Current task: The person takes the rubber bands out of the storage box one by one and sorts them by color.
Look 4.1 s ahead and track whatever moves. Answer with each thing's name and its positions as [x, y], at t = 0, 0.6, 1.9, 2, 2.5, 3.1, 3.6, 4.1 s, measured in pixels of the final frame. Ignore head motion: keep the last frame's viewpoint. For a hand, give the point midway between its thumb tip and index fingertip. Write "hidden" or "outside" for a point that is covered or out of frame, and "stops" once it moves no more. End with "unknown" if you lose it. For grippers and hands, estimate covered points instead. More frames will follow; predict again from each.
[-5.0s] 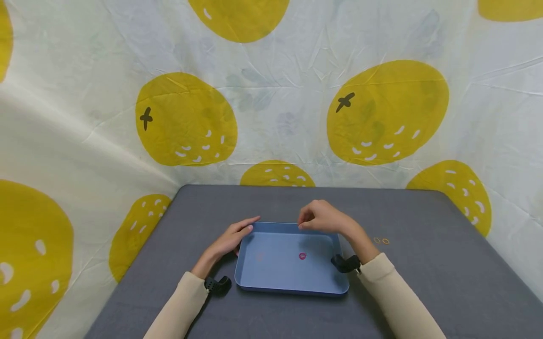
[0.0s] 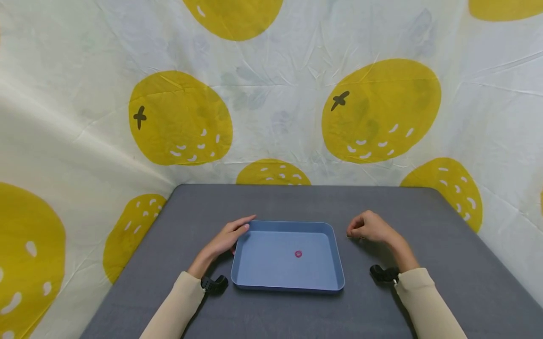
right hand: [356, 235] [356, 233] [387, 239] stops

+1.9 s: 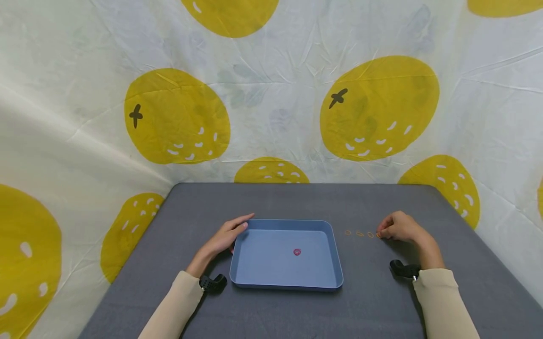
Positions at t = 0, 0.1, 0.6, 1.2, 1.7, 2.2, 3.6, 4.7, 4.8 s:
right hand: [385, 237] [386, 237] [387, 236] [388, 235] [388, 236] [388, 235] [397, 237] [378, 224] [372, 222]

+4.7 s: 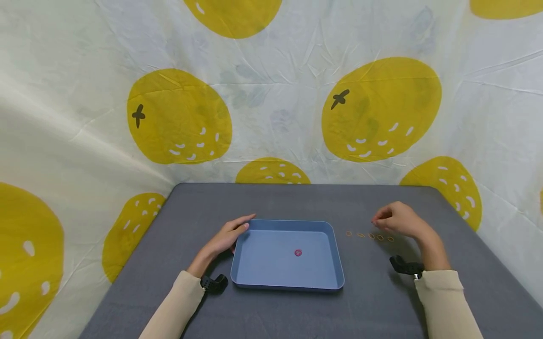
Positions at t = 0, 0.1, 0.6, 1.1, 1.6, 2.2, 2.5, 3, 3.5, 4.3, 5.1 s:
red rubber band: [298, 252] [298, 252] [298, 252] [298, 252] [298, 252] [297, 251] [297, 249] [296, 244] [306, 232] [348, 230] [351, 241]
right hand: [380, 225] [373, 223] [330, 220] [301, 238] [302, 250] [303, 248] [302, 246] [302, 240] [310, 229] [355, 228] [358, 240]

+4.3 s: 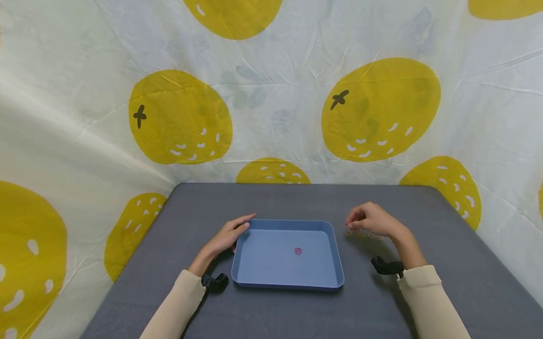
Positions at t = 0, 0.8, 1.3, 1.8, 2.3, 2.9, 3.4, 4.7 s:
red rubber band: [348, 230] [350, 240] stops
right hand: [354, 227] [357, 239] [357, 240] [358, 240] [359, 240] [359, 237] [355, 233] [299, 240]

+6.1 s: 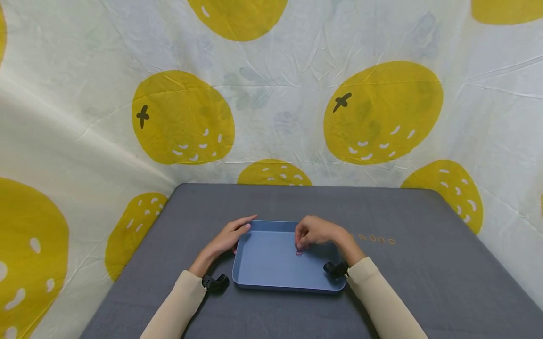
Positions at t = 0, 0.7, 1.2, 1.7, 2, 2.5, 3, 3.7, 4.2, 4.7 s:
red rubber band: [299, 250] [313, 237] [340, 236] [360, 241] [363, 244] stops
right hand: [303, 247] [319, 236] [348, 235] [367, 240] [370, 242] [371, 245] [370, 245] [371, 244] stops

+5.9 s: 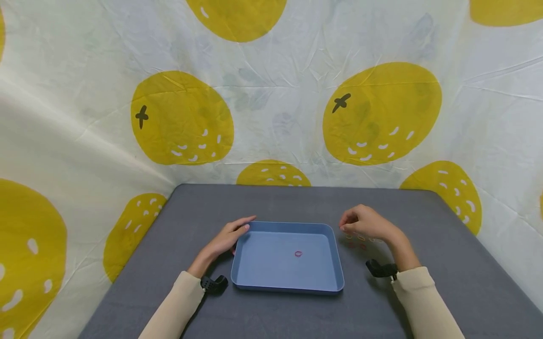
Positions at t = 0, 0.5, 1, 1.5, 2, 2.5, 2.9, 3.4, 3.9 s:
right hand: [347, 230] [314, 233] [301, 248] [302, 253] [304, 253] [304, 250] [303, 247] [303, 247] [304, 242]

